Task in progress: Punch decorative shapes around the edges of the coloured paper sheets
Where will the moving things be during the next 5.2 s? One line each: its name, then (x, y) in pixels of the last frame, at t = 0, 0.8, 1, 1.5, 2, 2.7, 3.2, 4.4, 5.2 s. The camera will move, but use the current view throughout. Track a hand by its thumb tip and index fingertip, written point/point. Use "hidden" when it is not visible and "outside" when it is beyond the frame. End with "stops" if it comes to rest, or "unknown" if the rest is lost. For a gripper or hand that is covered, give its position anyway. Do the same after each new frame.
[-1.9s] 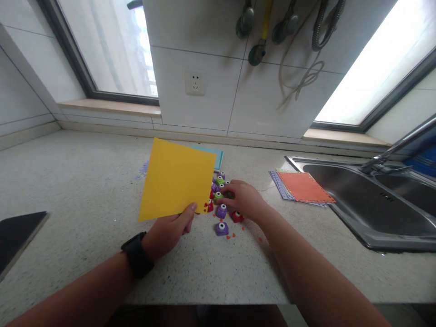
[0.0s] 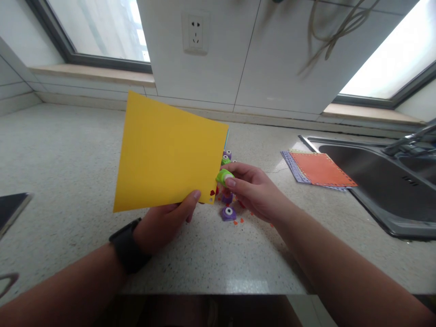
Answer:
yellow paper sheet: (170, 154) (167, 153) (170, 154) (174, 153) (173, 152) (172, 151) (173, 151) (172, 155) (193, 169)
green craft punch: (225, 177) (222, 178) (219, 184) (218, 188) (217, 189) (216, 190) (217, 191) (237, 167) (236, 183)
left hand: (197, 192)/(184, 221) (198, 194)/(185, 220) (199, 195)/(186, 220) (200, 195)/(187, 221) (200, 195)/(187, 220) (200, 196)/(187, 220) (200, 196)/(187, 221) (197, 195)/(186, 219) (197, 193)/(192, 207)
right hand: (224, 180)/(219, 174) (221, 180)/(216, 176) (218, 187)/(212, 181) (215, 189)/(215, 192) (213, 188)/(219, 197) (213, 189)/(215, 196) (213, 190)/(218, 198) (236, 163)/(234, 170) (234, 182)/(234, 184)

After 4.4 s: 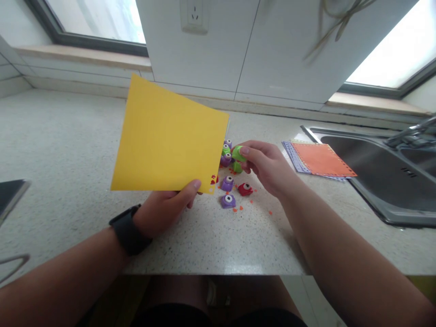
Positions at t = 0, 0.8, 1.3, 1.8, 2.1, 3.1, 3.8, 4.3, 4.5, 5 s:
yellow paper sheet: (170, 141) (193, 157) (193, 158) (205, 163) (202, 152) (183, 140) (181, 140) (176, 142) stops
green craft punch: (238, 153) (236, 171) (235, 173) (235, 175) stops
purple craft punch: hidden hidden hidden hidden hidden (259, 151) (249, 138) (242, 143) (240, 143) (234, 151)
left hand: (197, 182)/(186, 206) (197, 181)/(192, 195) (195, 184)/(199, 180) unknown
right hand: (237, 149)/(235, 158) (234, 170)/(234, 173) (230, 172)/(235, 178) (241, 151)/(230, 160) (235, 157)/(229, 148) (249, 146)/(245, 145) (251, 134)/(248, 138) (247, 143)/(249, 138) (242, 146)/(238, 141) (233, 157)/(232, 148)

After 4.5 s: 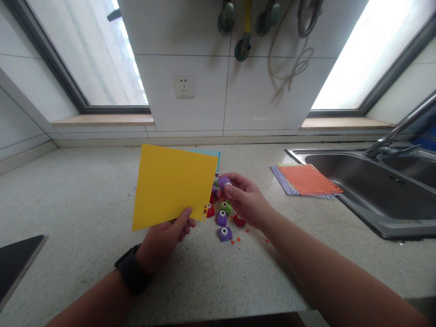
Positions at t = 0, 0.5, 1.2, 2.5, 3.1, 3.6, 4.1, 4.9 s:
purple craft punch: (223, 183) (220, 188) (220, 192) (212, 203) (210, 206) stops
right hand: (224, 186)/(222, 179) (218, 195)/(219, 186) (215, 203)/(221, 186) (208, 204)/(210, 206) (205, 205)/(209, 210) (204, 207)/(211, 212) stops

